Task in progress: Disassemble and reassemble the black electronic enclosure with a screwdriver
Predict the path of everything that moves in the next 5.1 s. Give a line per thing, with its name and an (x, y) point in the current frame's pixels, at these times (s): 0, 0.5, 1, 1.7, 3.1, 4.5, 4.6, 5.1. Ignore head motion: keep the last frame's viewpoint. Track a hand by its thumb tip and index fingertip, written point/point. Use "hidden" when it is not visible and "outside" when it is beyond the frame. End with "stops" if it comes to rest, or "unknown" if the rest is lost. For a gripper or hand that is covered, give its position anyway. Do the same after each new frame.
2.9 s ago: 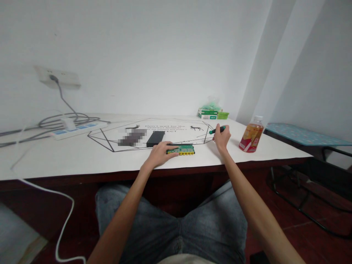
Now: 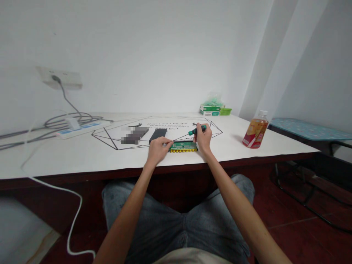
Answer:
green and black screwdriver: (192, 132) (192, 132) (191, 133) (197, 127) (198, 125) (194, 123) stops
left hand: (172, 142)/(174, 144) (172, 142)/(174, 144) (171, 143)/(173, 144) (175, 145)/(173, 140) (181, 150)/(177, 146) stops
right hand: (198, 121)/(199, 129) (197, 122)/(199, 129) (196, 122)/(198, 130) (200, 118)/(206, 123) (196, 116)/(198, 113) (191, 118)/(190, 113) (189, 119)/(190, 114) (190, 116)/(193, 116)

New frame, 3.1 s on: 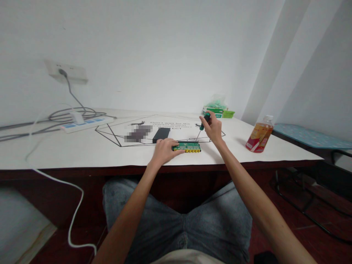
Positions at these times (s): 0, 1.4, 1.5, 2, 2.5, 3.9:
right hand: (201, 117)/(203, 114) (196, 119)/(195, 114) (194, 120)/(195, 114) (195, 117)/(198, 117) (194, 115)/(197, 118) (193, 122)/(198, 119)

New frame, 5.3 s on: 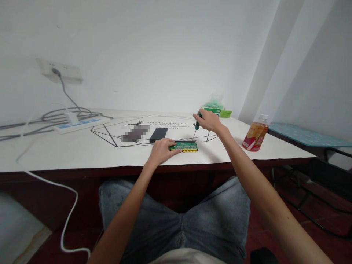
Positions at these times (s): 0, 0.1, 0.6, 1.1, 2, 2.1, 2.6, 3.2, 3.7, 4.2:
left hand: (181, 150)/(177, 146) (181, 150)/(177, 146) (181, 150)/(177, 146) (181, 150)/(177, 146) (181, 150)/(177, 146) (182, 150)/(178, 146) (181, 150)/(177, 146) (181, 150)/(177, 145) (181, 150)/(177, 146) (177, 141)/(175, 140)
right hand: (194, 116)/(197, 119) (195, 119)/(195, 118) (192, 122)/(194, 118) (191, 120)/(195, 117) (192, 120)/(197, 119) (194, 123)/(195, 119) (194, 125)/(195, 120) (203, 119)/(206, 119) (201, 121)/(205, 122) (193, 115)/(201, 121)

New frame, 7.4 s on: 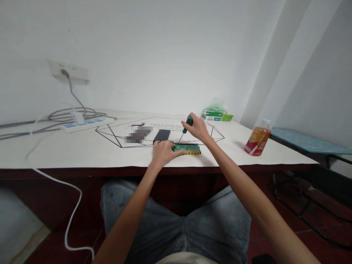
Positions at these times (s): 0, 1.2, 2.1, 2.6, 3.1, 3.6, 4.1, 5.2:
left hand: (185, 151)/(177, 149) (178, 142)/(175, 143) (174, 141)/(174, 142) (174, 142)/(175, 144) (176, 143)/(175, 144) (174, 146)/(176, 148) stops
right hand: (182, 122)/(188, 123) (186, 117)/(193, 121) (188, 117)/(194, 121) (187, 118)/(193, 122) (189, 117)/(195, 120) (188, 122)/(194, 124) (186, 122)/(192, 124) (177, 119)/(178, 118)

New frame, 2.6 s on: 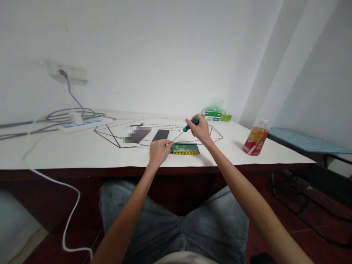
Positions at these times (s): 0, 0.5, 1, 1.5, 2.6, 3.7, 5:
green and black screwdriver: (186, 128) (189, 127) (188, 130) (187, 130) (179, 126) (180, 127) (177, 127)
left hand: (173, 142)/(174, 144) (175, 144)/(174, 144) (173, 146)/(175, 149) (173, 146)/(175, 149) (173, 146)/(175, 148) (172, 145)/(174, 148) (178, 137)/(177, 137)
right hand: (185, 118)/(192, 122) (188, 118)/(194, 121) (187, 122)/(192, 124) (184, 123)/(191, 124) (176, 119)/(177, 118) (175, 119)/(179, 118) (169, 118)/(176, 119)

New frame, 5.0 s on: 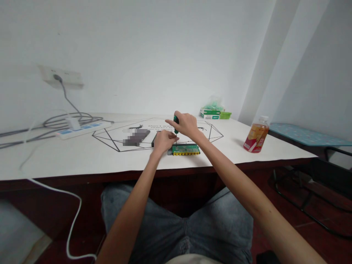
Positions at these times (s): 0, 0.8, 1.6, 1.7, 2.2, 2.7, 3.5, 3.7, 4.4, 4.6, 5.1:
right hand: (168, 119)/(175, 120) (175, 122)/(174, 113) (176, 122)/(174, 112) (176, 123)/(175, 112) (176, 124)/(175, 112) (174, 125)/(174, 113) (178, 126)/(177, 112) (179, 126)/(176, 111) (176, 123)/(176, 114) stops

